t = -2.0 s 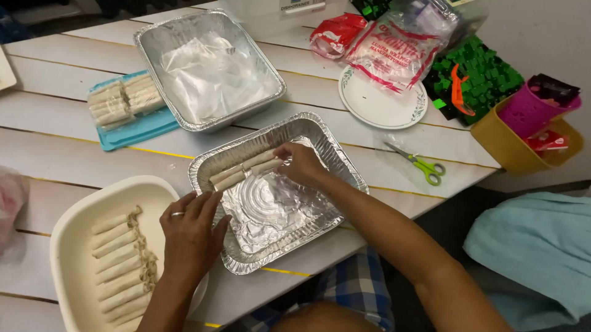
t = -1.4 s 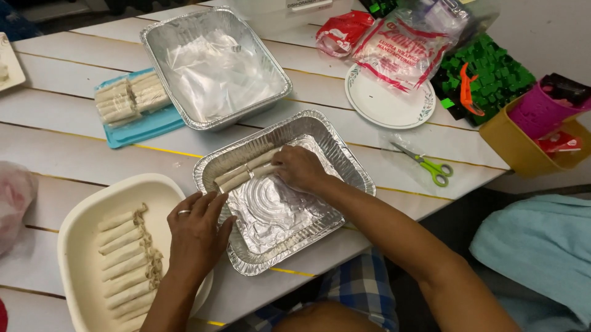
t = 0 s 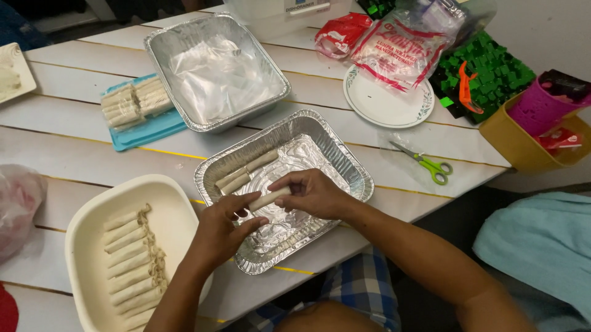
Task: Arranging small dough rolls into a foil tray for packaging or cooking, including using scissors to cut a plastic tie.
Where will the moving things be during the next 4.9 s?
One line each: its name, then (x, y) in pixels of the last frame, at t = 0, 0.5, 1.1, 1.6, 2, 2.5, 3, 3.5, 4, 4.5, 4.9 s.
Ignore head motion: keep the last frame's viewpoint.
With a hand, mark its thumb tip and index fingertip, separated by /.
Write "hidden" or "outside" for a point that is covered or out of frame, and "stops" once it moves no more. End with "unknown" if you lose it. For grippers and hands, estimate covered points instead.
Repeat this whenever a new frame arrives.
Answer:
small dough roll: (269, 198) (269, 200) (272, 201) (268, 201) (269, 201) (270, 199) (269, 195) (269, 178) (267, 168) stops
left hand: (264, 223)/(257, 195) (263, 214)/(262, 196) (263, 213)/(263, 196) (262, 212)/(262, 198) (260, 211)/(258, 197) (262, 207)/(260, 197) (260, 200)/(259, 191) (258, 197)/(252, 176) (235, 212)/(227, 190) stops
right hand: (278, 203)/(270, 189) (277, 203)/(272, 193) (279, 210)/(274, 186) (276, 206)/(272, 192) (277, 206)/(273, 191) (278, 204)/(275, 191) (277, 201)/(275, 190) (277, 184)/(275, 175) (275, 167)/(272, 160) (272, 177)/(275, 152) (267, 170)/(275, 152)

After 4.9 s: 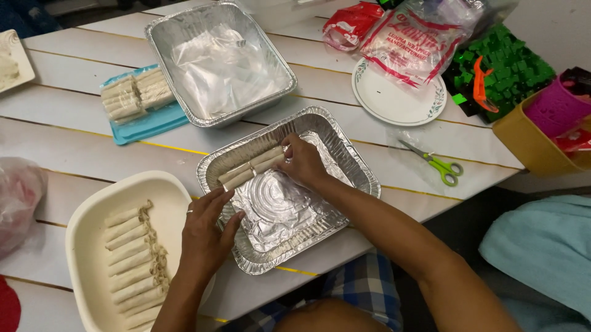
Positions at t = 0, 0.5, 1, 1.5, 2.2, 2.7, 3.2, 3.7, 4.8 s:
left hand: (241, 215)/(232, 193) (210, 242)/(194, 217) (109, 283)/(76, 273) (108, 291)/(77, 279) (105, 277)/(75, 269) (101, 279)/(74, 269) (85, 284)/(62, 274) (73, 296)/(60, 280) (69, 272)/(55, 256)
right hand: (274, 167)/(282, 148) (280, 161)/(286, 131) (306, 233)/(300, 213) (297, 252)/(292, 245) (280, 263)/(279, 243) (273, 259)/(271, 247) (247, 262)/(244, 254) (191, 289)/(173, 284) (140, 213)/(123, 176)

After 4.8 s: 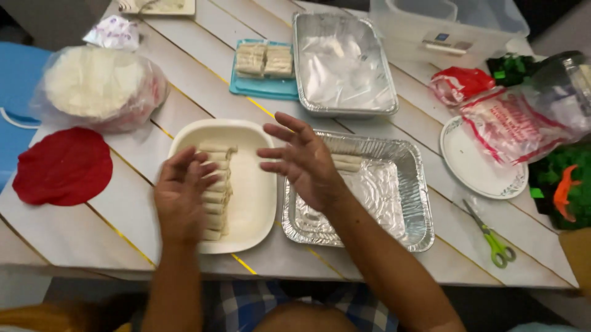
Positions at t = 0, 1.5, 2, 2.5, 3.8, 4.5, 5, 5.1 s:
small dough roll: hidden hidden hidden hidden (312, 202) (323, 214) (319, 216) (319, 217)
left hand: (195, 166)/(190, 149) (199, 131)/(195, 112) (204, 148)/(209, 138) (224, 150)/(224, 148) (315, 208)/(320, 187) (324, 219)/(331, 204) (324, 224)/(330, 207) (323, 227)/(328, 208)
right hand: (286, 147)/(277, 115) (301, 158)/(300, 149) (341, 181)/(342, 170) (401, 192)/(402, 181) (322, 222)/(325, 184) (329, 221)/(330, 204) (326, 231)/(331, 204) (326, 231)/(332, 205)

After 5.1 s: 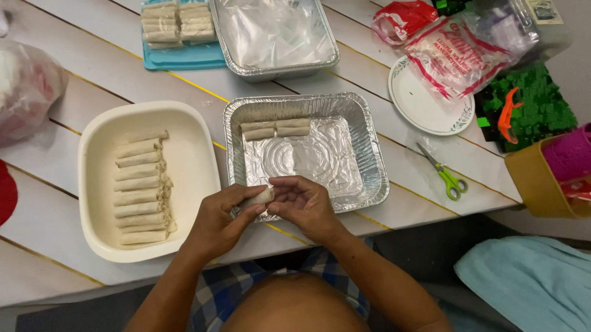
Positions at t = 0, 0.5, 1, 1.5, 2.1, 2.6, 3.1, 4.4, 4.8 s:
small dough roll: (259, 197) (265, 201) (269, 202) (264, 203) (263, 202) (268, 198) (266, 195) (283, 185) (308, 178)
left hand: (262, 208)/(265, 186) (271, 212)/(273, 186) (274, 216)/(270, 177) (264, 212)/(266, 198) (266, 211)/(266, 186) (272, 205)/(272, 183) (271, 203)/(271, 181) (280, 189)/(289, 182) (304, 179)/(312, 171)
right hand: (270, 210)/(273, 181) (273, 209)/(274, 188) (279, 207)/(280, 188) (277, 210)/(277, 193) (274, 214)/(275, 185) (278, 210)/(282, 177) (287, 209)/(287, 179) (452, 195)/(466, 179) (454, 194)/(459, 182)

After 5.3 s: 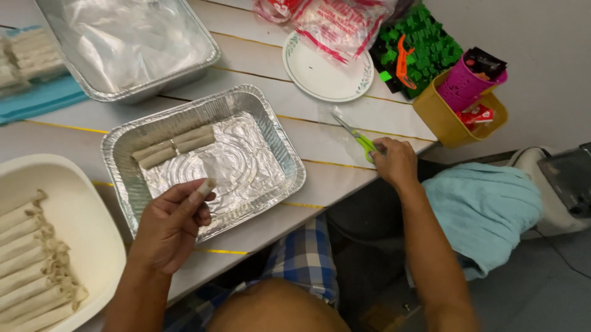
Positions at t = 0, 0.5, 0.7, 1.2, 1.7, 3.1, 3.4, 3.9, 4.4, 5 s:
small dough roll: (201, 192) (192, 180) (189, 174) (78, 56) (224, 138) (295, 131) (295, 131) (295, 133) (298, 134) (299, 136)
green-handled scissors: (363, 140) (359, 135) (360, 135) (366, 118) (358, 120) (324, 165) (324, 163) (320, 163) (321, 165) (326, 165)
left hand: (200, 195)/(207, 182) (189, 182)/(197, 171) (183, 176)/(195, 164) (70, 60)/(83, 46) (222, 141)/(228, 130) (295, 128)/(300, 125) (295, 128)/(300, 126) (296, 130)/(300, 128) (297, 129)/(301, 130) (297, 130)/(302, 136)
right hand: (373, 155)/(375, 143) (372, 149)/(373, 135) (373, 149)/(373, 135) (371, 141)/(377, 122) (354, 144)/(360, 124) (323, 196)/(313, 171) (323, 195)/(313, 171) (317, 195)/(308, 172) stops

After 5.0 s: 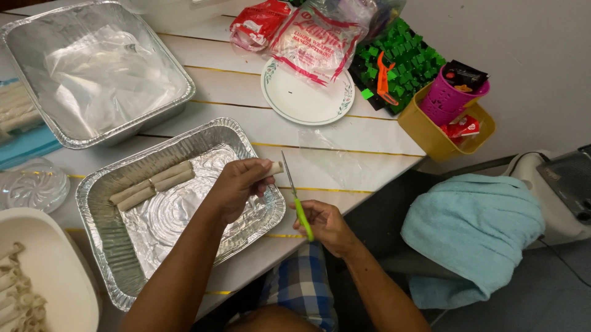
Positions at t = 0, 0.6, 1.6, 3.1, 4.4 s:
small dough roll: (272, 169) (262, 168) (124, 311) outside outside
green-handled scissors: (297, 200) (297, 203) (305, 179) (269, 195) (269, 195)
left hand: (269, 163)/(276, 167) (259, 168)/(267, 163) (144, 313)/(128, 290) outside outside/(27, 327)
right hand: (296, 229)/(291, 206) (297, 234)/(288, 207) (317, 198)/(322, 186) (44, 203)/(4, 197) outside

